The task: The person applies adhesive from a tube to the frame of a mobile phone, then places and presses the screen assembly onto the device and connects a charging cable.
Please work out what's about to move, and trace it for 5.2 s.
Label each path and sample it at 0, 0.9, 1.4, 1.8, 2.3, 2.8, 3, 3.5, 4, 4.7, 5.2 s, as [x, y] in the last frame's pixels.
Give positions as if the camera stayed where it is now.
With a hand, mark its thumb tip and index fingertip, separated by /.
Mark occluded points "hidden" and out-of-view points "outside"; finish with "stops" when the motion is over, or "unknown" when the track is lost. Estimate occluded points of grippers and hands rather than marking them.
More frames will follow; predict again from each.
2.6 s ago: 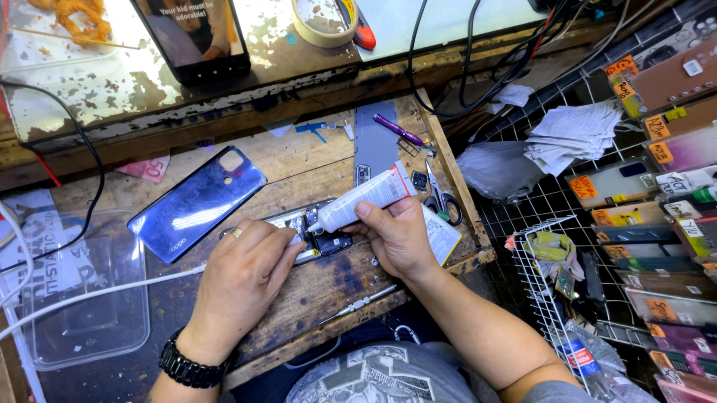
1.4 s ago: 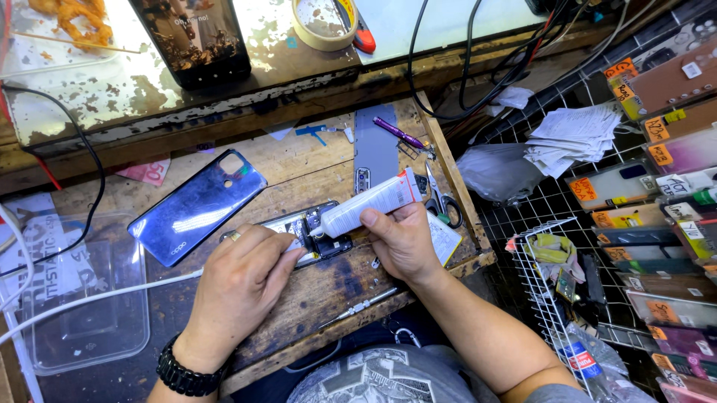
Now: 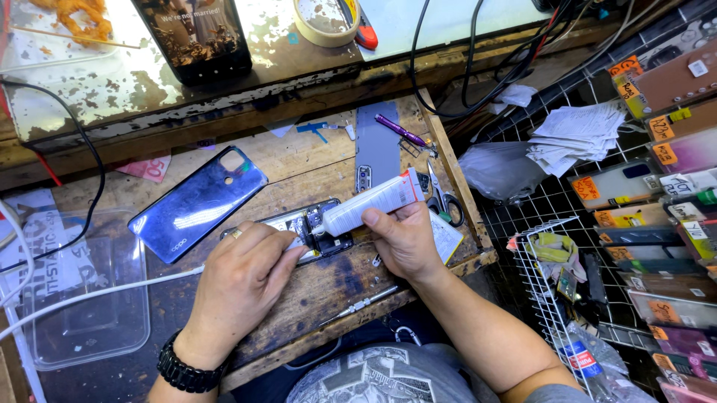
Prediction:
white and red adhesive tube: [372, 203] [369, 204] [365, 201] [366, 202] [353, 218] [359, 215] [361, 214] stops
small white tube cap: [296, 243] [294, 244] [297, 246] [297, 245] [303, 251] [304, 251] [307, 252] [312, 252] [311, 251] [308, 250] [316, 246]
left hand: [301, 253]/[293, 244] [301, 256]/[291, 244] [302, 257]/[293, 246] [302, 257]/[292, 246] [311, 261]/[299, 253] [316, 259]/[303, 242] [316, 260]/[305, 245] [321, 262]/[309, 252] [319, 262]/[309, 252] [312, 255]/[305, 242] [318, 255]/[312, 254]
right hand: [368, 215]/[366, 191] [365, 214]/[362, 192] [363, 207]/[352, 193] [364, 211]/[356, 190] [349, 233]/[346, 210] [356, 227]/[354, 202] [359, 226]/[355, 202] [360, 226]/[356, 198] [359, 227]/[354, 202] [358, 226]/[350, 211] [364, 223]/[357, 198]

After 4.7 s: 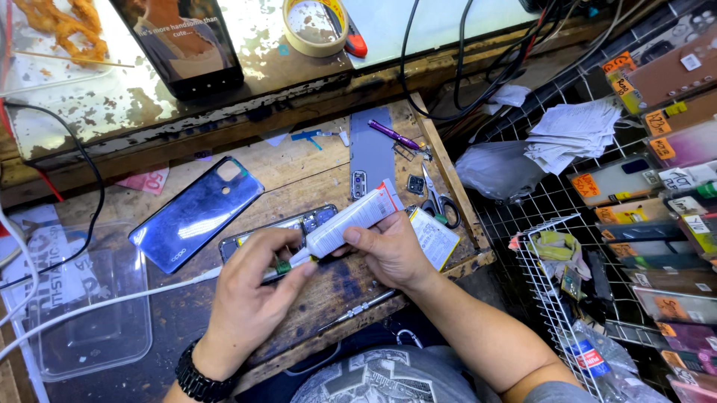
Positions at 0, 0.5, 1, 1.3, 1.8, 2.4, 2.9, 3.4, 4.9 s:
white and red adhesive tube: [354, 221] [359, 218] [361, 158] [297, 147] [302, 170] [300, 167] [298, 149] [309, 147] [313, 149]
small white tube cap: [300, 257] [309, 253] hidden hidden hidden hidden hidden hidden [361, 155]
black smartphone under repair: [280, 232] [280, 232] [280, 232] [280, 232] [280, 232] [280, 232] [280, 232] [280, 232] [309, 247]
glossy blue phone back cover: [196, 215] [196, 215] [196, 215] [196, 215] [196, 215] [207, 206] [214, 205] [302, 236] [306, 239]
left hand: [305, 262]/[298, 250] [311, 262]/[305, 262] [277, 397]/[282, 372] [239, 382]/[238, 358] [219, 370]/[212, 347] [193, 260]/[167, 227] [196, 246]/[165, 206] [268, 280]/[254, 233] [283, 281]/[273, 239]
right hand: [351, 232]/[343, 217] [357, 229]/[350, 204] [354, 182]/[367, 143] [323, 157]/[319, 146] [313, 188]/[309, 150] [315, 183]/[313, 143] [319, 171]/[319, 140] [336, 174]/[331, 147] [342, 246]/[329, 207]

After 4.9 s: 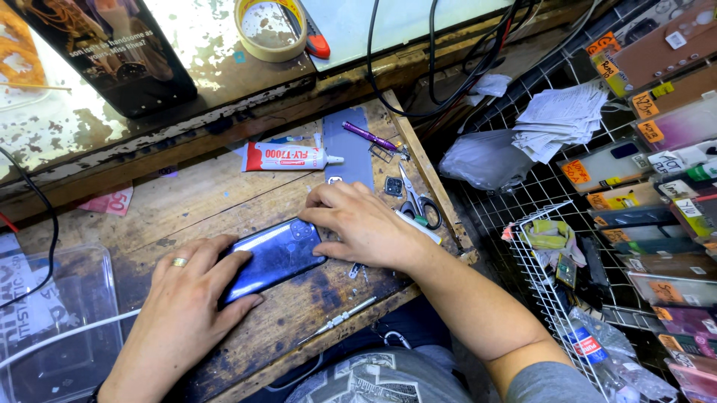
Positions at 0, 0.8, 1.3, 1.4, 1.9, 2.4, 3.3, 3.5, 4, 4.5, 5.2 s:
black smartphone under repair: [272, 265] [260, 267] [254, 271] [253, 269] [270, 262] [276, 258] [287, 256] [288, 259] [274, 259] [266, 258] [232, 258]
glossy blue phone back cover: [267, 257] [255, 263] [245, 270] [244, 270] [263, 261] [273, 256] [288, 258] [289, 261] hidden hidden hidden
left hand: [255, 298]/[242, 254] [242, 299]/[229, 256] [216, 313]/[195, 270] [224, 308]/[201, 267] [265, 289]/[242, 257] [273, 287]/[255, 247] [279, 290]/[264, 230] [281, 294]/[270, 240] [257, 291]/[277, 256] [260, 266]/[268, 249] [219, 257]/[219, 231]
right hand: [316, 256]/[299, 217] [311, 269]/[285, 223] [306, 269]/[280, 224] [306, 270]/[281, 225] [314, 270]/[284, 220] [321, 262]/[300, 213] [317, 234]/[303, 207] [314, 237]/[299, 210] [318, 228]/[300, 213] [315, 221]/[305, 216] [324, 197]/[315, 188]

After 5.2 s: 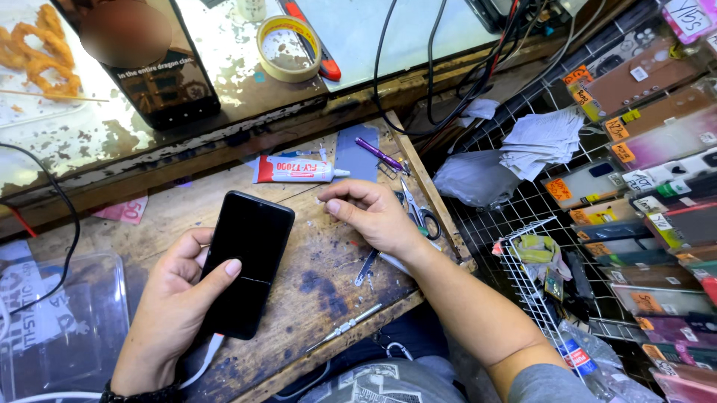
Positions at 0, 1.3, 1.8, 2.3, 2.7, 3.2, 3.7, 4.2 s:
left hand: [235, 265]/[234, 241] [226, 258]/[227, 237] [220, 260]/[227, 238] [189, 252]/[231, 226] [190, 255]/[216, 215] [191, 257]/[216, 215] [206, 258]/[218, 215] [234, 256]/[230, 226]
right hand: [332, 208]/[323, 201] [280, 258]/[276, 256] [283, 256]/[280, 254] [285, 255]/[283, 253] [286, 252]/[283, 253] [286, 252]/[283, 252] [287, 252]/[284, 253] [317, 208]/[309, 207]

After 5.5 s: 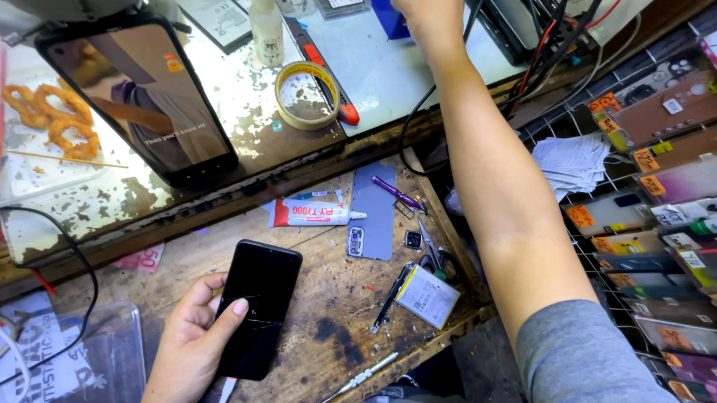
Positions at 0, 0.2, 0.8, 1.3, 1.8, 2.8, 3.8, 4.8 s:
black smartphone under repair: [257, 309] [254, 309] [227, 325] [232, 323] [230, 318] [247, 321] [241, 343] [251, 329]
left hand: [241, 305]/[245, 281] [237, 303]/[241, 279] [153, 314]/[217, 282] [166, 315]/[222, 283] [181, 313]/[218, 279] [225, 319]/[230, 288] [216, 316]/[239, 295] [224, 312]/[237, 303]
right hand: outside outside outside outside [431, 7]/[430, 16] [294, 282]/[300, 283] [295, 306]/[295, 298] [295, 298]/[292, 297]

